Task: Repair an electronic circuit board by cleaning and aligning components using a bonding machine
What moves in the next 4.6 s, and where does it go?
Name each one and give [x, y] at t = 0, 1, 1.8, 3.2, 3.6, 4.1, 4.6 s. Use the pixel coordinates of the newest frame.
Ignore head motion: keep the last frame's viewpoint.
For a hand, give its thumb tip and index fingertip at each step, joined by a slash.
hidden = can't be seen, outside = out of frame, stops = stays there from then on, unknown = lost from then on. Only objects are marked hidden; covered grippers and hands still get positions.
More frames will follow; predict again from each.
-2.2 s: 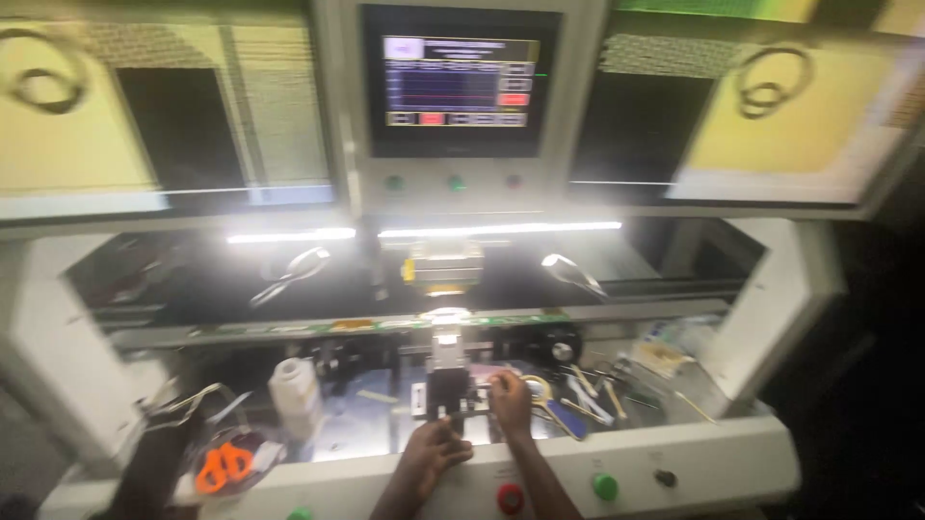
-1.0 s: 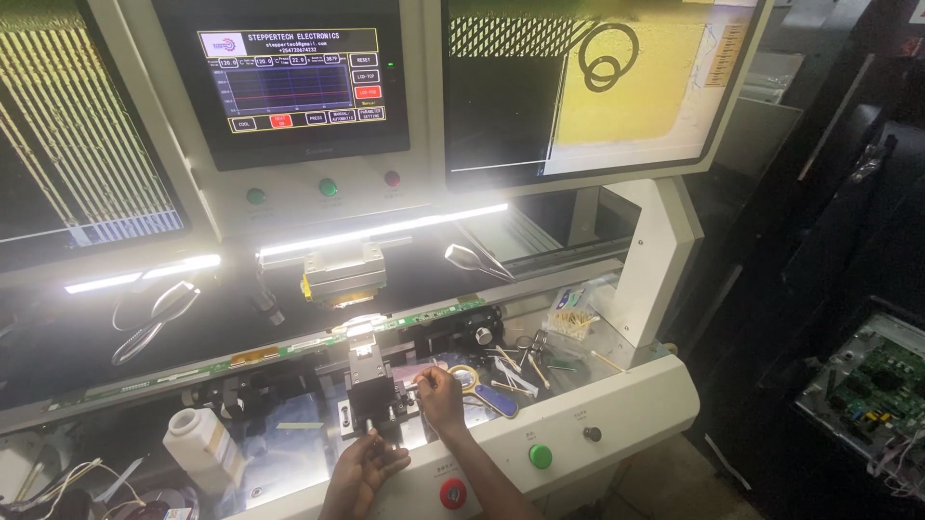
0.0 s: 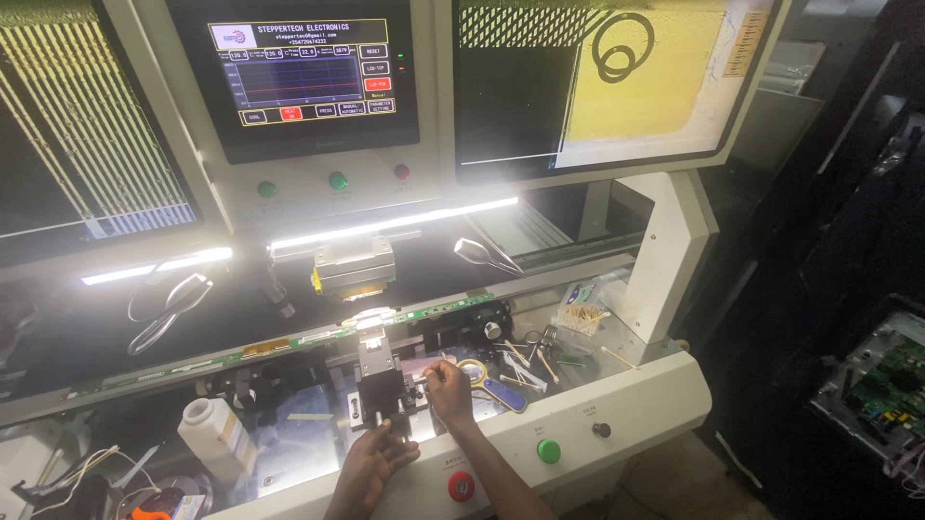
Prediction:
left hand: [389, 422]/[393, 435] [379, 422]/[388, 433] [377, 429]/[387, 440] [399, 407]/[405, 414] stops

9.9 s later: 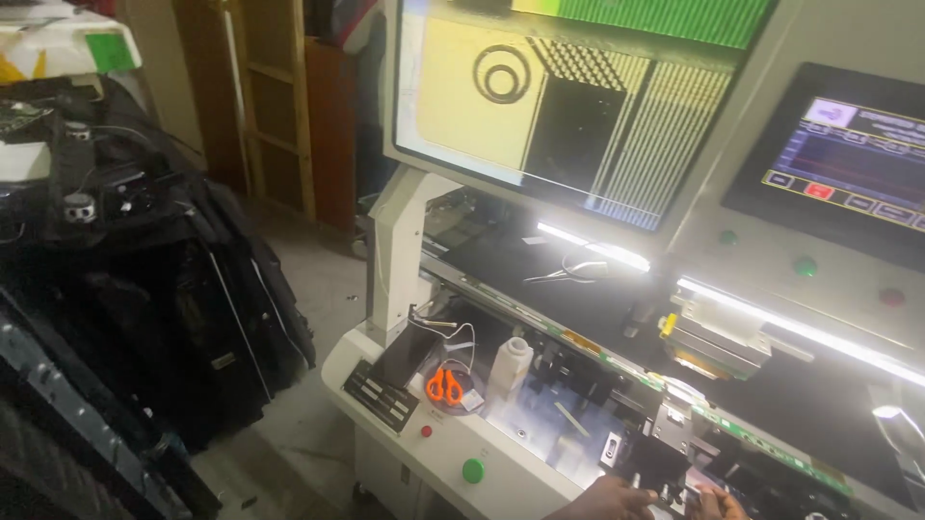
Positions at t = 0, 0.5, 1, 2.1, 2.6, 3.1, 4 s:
left hand: [650, 513]/[655, 501] [652, 487]/[648, 487] stops

